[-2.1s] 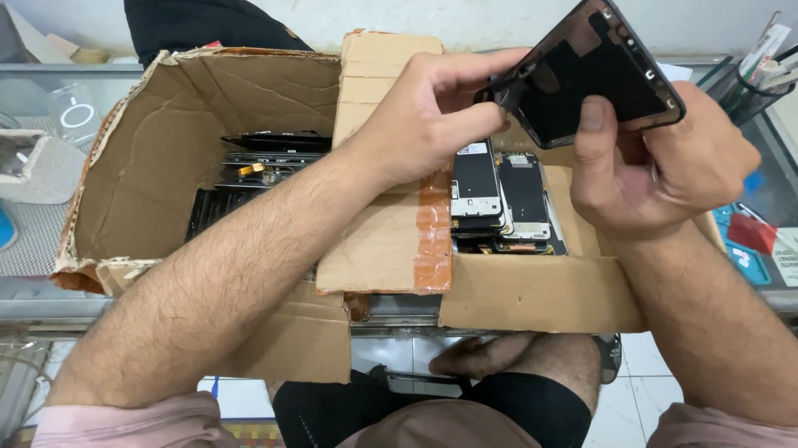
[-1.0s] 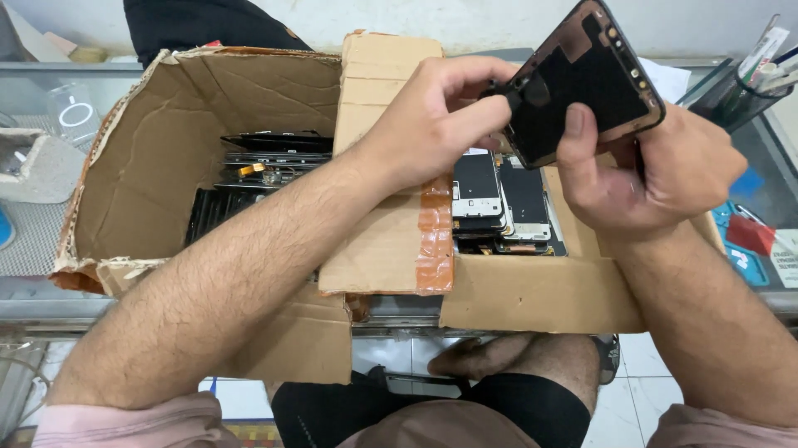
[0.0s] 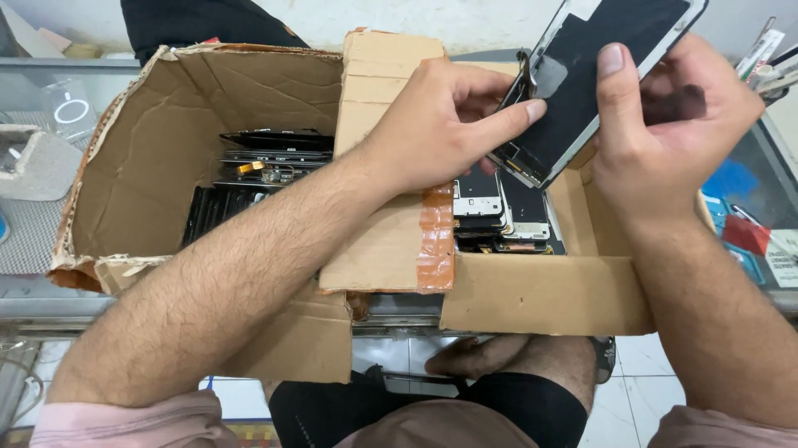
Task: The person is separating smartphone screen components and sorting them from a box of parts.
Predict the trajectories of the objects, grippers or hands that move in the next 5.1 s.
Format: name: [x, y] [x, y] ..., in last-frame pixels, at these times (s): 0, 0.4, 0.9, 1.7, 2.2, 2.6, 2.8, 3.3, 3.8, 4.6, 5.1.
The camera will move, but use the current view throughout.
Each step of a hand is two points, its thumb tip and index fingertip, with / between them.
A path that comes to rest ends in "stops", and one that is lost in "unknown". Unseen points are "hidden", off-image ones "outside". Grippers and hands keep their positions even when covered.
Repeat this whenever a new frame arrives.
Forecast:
black phone screen with flex cable: [586, 77] [579, 62] [558, 68] [558, 58] [566, 41] [573, 50] [567, 48] [547, 55] [554, 70] [498, 3] [506, 11]
thin metal pry tool: [673, 106] [664, 97] [649, 84] [632, 92] [601, 122] [596, 144] [591, 156] [576, 144] [589, 136] [575, 23] outside
left hand: [542, 111]/[551, 115] [523, 113]/[529, 105] [512, 107]/[541, 62] [512, 80]/[544, 52] [502, 95]/[542, 58] [517, 69]/[542, 102] [511, 77]/[535, 102] [509, 43]/[541, 83] [540, 34]/[541, 44] outside/[548, 22] outside/[553, 27]
right hand: [612, 47]/[613, 58] [616, 34]/[605, 45] [592, 39]/[602, 61] [577, 64]/[591, 19] [535, 78]/[545, 65] [555, 89]/[530, 92] [550, 90]/[526, 100] [526, 95]/[512, 96] [521, 86]/[526, 81] [575, 45]/[582, 12] [556, 0]/outside

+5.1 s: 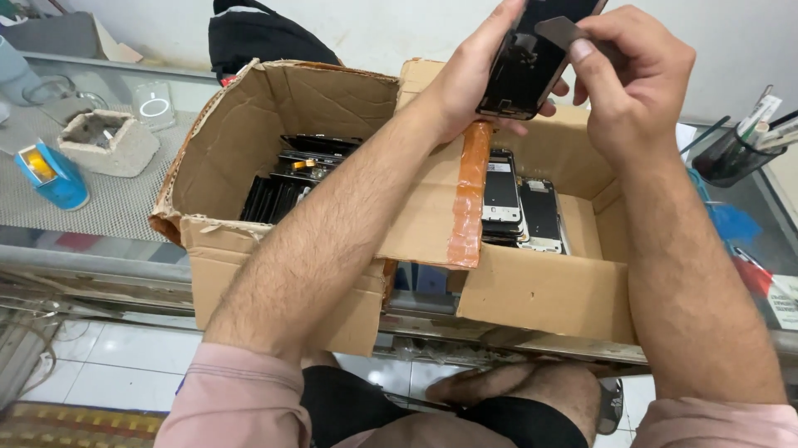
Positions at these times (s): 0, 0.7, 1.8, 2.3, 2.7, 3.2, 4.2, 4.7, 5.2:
black phone screen with flex cable: [539, 44] [499, 80] [505, 83] [498, 86] [503, 87] [506, 92] stops
thin metal pry tool: [567, 35] [505, 81] [494, 110] [489, 114] [494, 123] hidden hidden hidden hidden
left hand: outside/[573, 60] [455, 39]/[527, 89] [462, 59]/[522, 97] [456, 58]/[522, 104] [461, 60]/[522, 99] [470, 71]/[524, 136] [477, 76]/[525, 136] [479, 76]/[524, 142] [479, 80]/[526, 133]
right hand: [576, 42]/[568, 38] [533, 79]/[510, 59] [500, 96]/[481, 91] [492, 102]/[478, 92] [506, 97]/[479, 112] [524, 100]/[479, 109] [520, 101]/[472, 122] [525, 99]/[477, 121] [520, 91]/[486, 109]

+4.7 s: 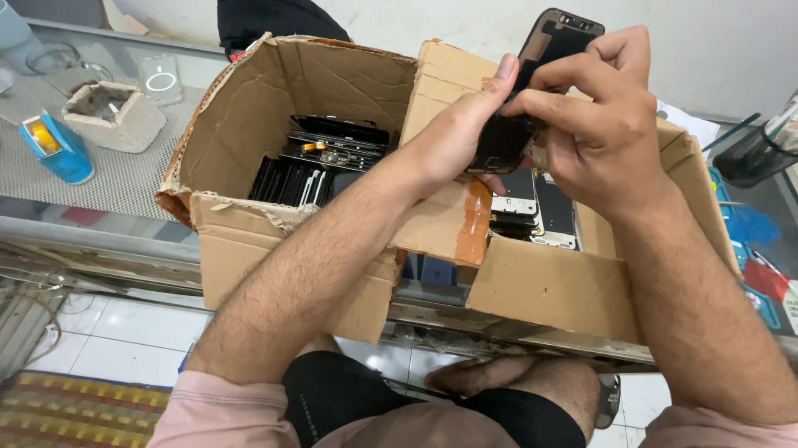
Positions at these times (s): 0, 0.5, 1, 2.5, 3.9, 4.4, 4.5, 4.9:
thin metal pry tool: hidden hidden hidden [609, 54] [554, 172] [562, 217] [563, 219] [552, 177]
left hand: [513, 57]/[553, 132] [513, 61]/[555, 122] [518, 63]/[557, 126] [515, 57]/[550, 98] [549, 142]/[557, 81] [552, 151]/[562, 82] stops
right hand: [558, 85]/[504, 107] [553, 76]/[515, 94] [562, 82]/[520, 98] [636, 51]/[637, 41] [552, 195]/[556, 190] [555, 194]/[561, 188] [557, 193]/[564, 183] [555, 196]/[555, 186]

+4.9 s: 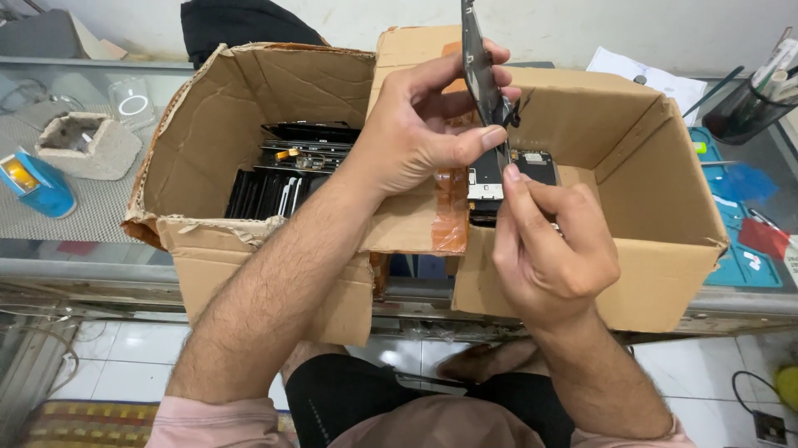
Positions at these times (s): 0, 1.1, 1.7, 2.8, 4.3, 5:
thin metal pry tool: [505, 162] [513, 167] [518, 166] hidden [518, 194] [507, 174]
left hand: [502, 138]/[504, 59] [506, 145]/[505, 58] [509, 151]/[507, 66] [450, 53]/[526, 84] [436, 50]/[521, 91] [424, 46]/[508, 91]
right hand: [512, 181]/[507, 172] [513, 172]/[507, 177] [517, 166]/[517, 216] [575, 161]/[592, 134] [476, 162]/[494, 140] [476, 154]/[484, 152]

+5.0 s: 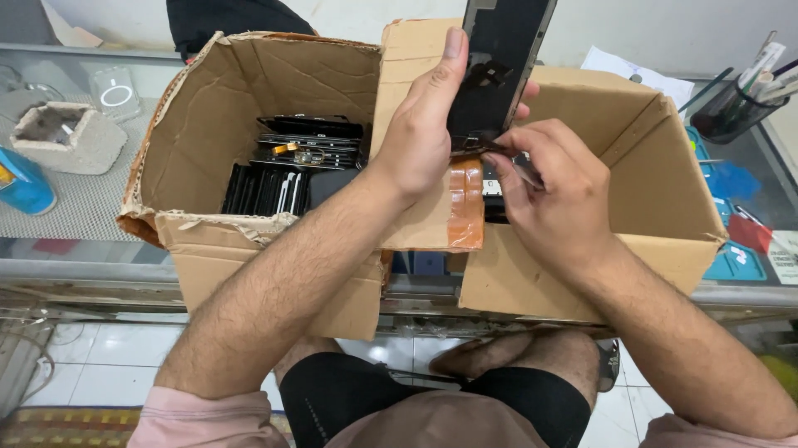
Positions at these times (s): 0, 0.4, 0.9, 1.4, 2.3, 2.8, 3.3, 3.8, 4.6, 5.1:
black phone screen with flex cable: [496, 65] [487, 64] [520, 68] [534, 127] [504, 61] [498, 61] [502, 60] [488, 70] [588, 154] [535, 181]
thin metal pry tool: [524, 168] [516, 166] [506, 218] [510, 235] [501, 177] [503, 188] [481, 177] [532, 164] [638, 144] [581, 163]
left hand: [452, 35]/[529, 83] [444, 26]/[526, 80] [448, 44]/[528, 90] [475, 121]/[486, 164] [456, 32]/[544, 72] [457, 34]/[543, 76] [464, 40]/[539, 80] [444, 30]/[537, 56] [422, 178]/[400, 157] [394, 177]/[386, 154]
right hand: [493, 148]/[501, 146] [502, 149]/[498, 141] [495, 167]/[500, 167] [498, 172]/[503, 188] [462, 159]/[476, 146] [450, 170]/[467, 147] [468, 163]/[464, 152] [467, 154]/[502, 133] [615, 169]/[634, 183] [574, 173]/[593, 192]

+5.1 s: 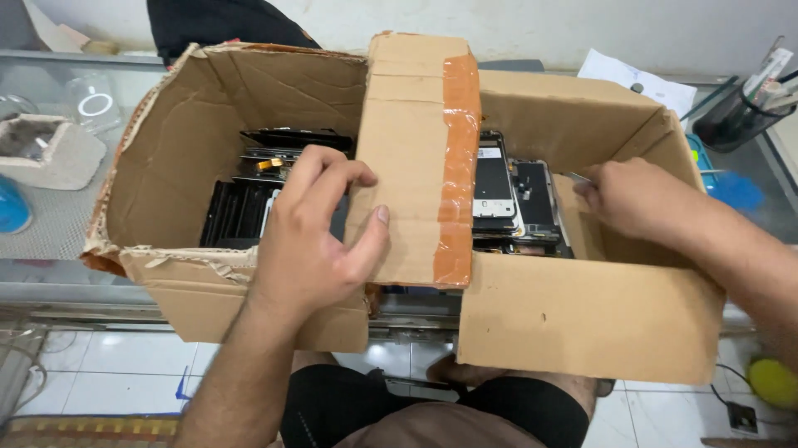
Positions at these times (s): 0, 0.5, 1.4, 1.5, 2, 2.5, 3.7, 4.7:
thin metal pry tool: [579, 178] hidden hidden hidden [645, 295] [640, 301] hidden [675, 105]
phone screen with silver backplate: hidden [293, 214] [317, 226] [317, 223] [330, 209] [321, 202] [306, 98] [523, 101]
left hand: [375, 210]/[366, 184] [261, 247]/[233, 234] [330, 252]/[312, 201] [324, 244]/[311, 199] [348, 245]/[316, 176] [355, 214]/[294, 160] [275, 75]/[282, 45] unknown
right hand: [572, 189]/[591, 208] [671, 277]/[695, 296] [613, 271]/[637, 254] [612, 271]/[637, 254] [604, 270]/[636, 251] [600, 274]/[629, 253] [612, 275]/[639, 258] [593, 120]/[617, 133]

